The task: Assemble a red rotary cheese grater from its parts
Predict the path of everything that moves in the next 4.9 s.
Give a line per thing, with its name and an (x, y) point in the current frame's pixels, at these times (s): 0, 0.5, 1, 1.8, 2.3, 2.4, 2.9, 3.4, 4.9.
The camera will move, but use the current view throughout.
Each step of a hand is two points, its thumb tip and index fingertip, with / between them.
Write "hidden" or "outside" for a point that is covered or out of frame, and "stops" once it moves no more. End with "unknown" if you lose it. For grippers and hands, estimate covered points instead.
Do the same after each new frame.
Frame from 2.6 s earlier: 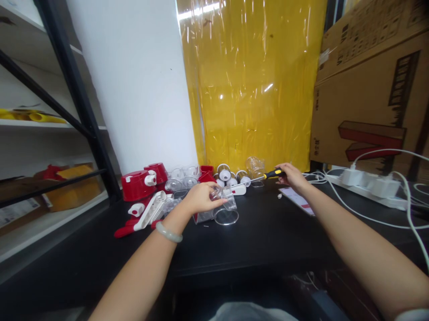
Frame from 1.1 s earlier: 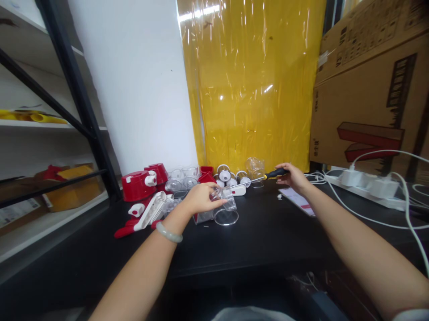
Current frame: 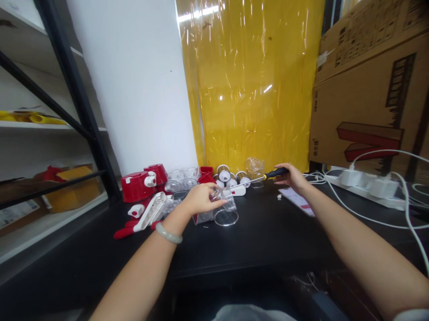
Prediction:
clear plastic grater housing: (219, 208) (219, 207) (219, 208) (219, 208) (219, 208) (219, 208) (220, 208) (219, 208) (216, 172)
left hand: (227, 202)/(216, 205) (227, 202)/(216, 205) (227, 202)/(215, 205) (227, 202)/(214, 206) (227, 203)/(214, 206) (227, 203)/(213, 206) (227, 202)/(215, 206) (227, 203)/(214, 206) (210, 188)/(207, 173)

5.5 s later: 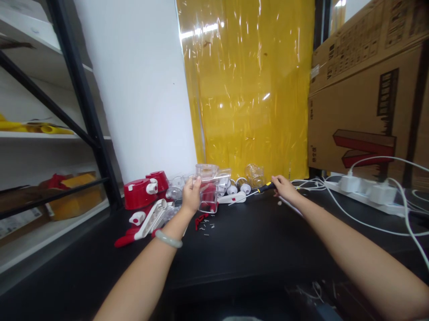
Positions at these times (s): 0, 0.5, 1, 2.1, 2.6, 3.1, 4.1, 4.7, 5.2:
black and yellow screwdriver: (261, 189) (260, 192) (262, 194) (251, 203) stops
clear plastic grater housing: (211, 186) (212, 190) (203, 188) (212, 191) (206, 178) (219, 162) (225, 169) (238, 162) (238, 179)
red grater base with white knob: (140, 193) (140, 193) (140, 193) (140, 193) (140, 193) (140, 193) hidden (241, 205) (240, 212)
left hand: (200, 177)/(203, 180) (203, 176)/(201, 191) (198, 176)/(199, 188) (210, 183)/(205, 193) unknown
right hand: (270, 177)/(271, 182) (269, 179)/(270, 184) (264, 191)/(265, 190) (237, 183)/(234, 166) (218, 188)/(221, 172) (228, 179)/(231, 176) (241, 163)/(245, 162) (226, 139)/(236, 133) (220, 155)/(231, 155)

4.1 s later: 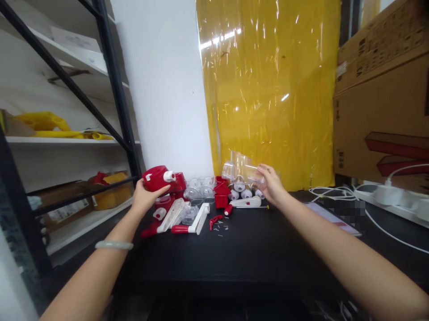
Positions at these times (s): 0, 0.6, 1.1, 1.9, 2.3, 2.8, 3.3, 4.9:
clear plastic grater housing: (241, 171) (254, 165) (254, 182) (248, 189) stops
red grater base with white knob: hidden (257, 208) (256, 215) (252, 219) (252, 219) (252, 219) (252, 220) (245, 222)
right hand: (257, 166)/(261, 165) (243, 143)/(252, 136) (236, 158)/(246, 157) (233, 166)/(237, 165) (239, 172)/(235, 163) (233, 167)/(247, 171) (236, 166)/(250, 168) unknown

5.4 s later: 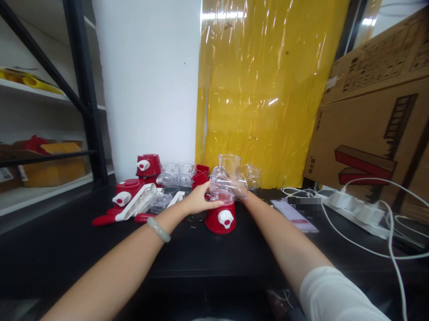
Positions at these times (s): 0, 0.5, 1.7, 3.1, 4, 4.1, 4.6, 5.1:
clear plastic grater housing: (227, 180) (226, 180) (226, 180) (219, 160) (215, 153) stops
red grater base with white knob: (221, 217) (222, 216) (222, 216) (231, 196) (231, 188) stops
steel grating drum with white rim: hidden hidden (220, 122) (249, 159) (227, 153) stops
left hand: (223, 204)/(221, 187) (210, 178)/(211, 179) (229, 135)/(216, 117) (223, 151)/(214, 135) (217, 139)/(204, 127) stops

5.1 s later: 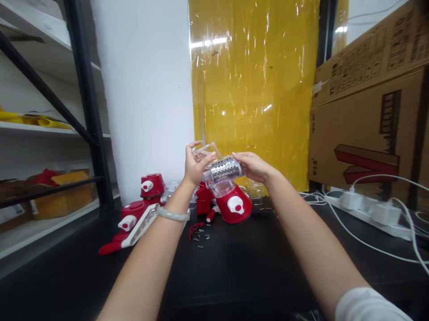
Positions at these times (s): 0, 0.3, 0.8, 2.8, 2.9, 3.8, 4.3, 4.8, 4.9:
clear plastic grater housing: (215, 169) (222, 175) (246, 186) (238, 186) stops
red grater base with white knob: (234, 203) (237, 211) (246, 222) (239, 221) stops
steel grating drum with white rim: (226, 168) (228, 174) (247, 190) (239, 188) stops
white crank handle with red grip: hidden hidden hidden (206, 205) (208, 205) (209, 196) stops
left hand: (214, 154)/(200, 143) (225, 162)/(212, 150) (226, 164)/(227, 162) (210, 184)/(211, 190) (211, 185)/(212, 188) (214, 185)/(213, 177) stops
right hand: (229, 153)/(229, 162) (230, 172)/(231, 173) (253, 189)/(250, 186) (246, 190)/(242, 186) (245, 189)/(242, 186) (244, 190)/(239, 186) (244, 190)/(241, 187) (241, 192)/(241, 189) (241, 192)/(241, 189)

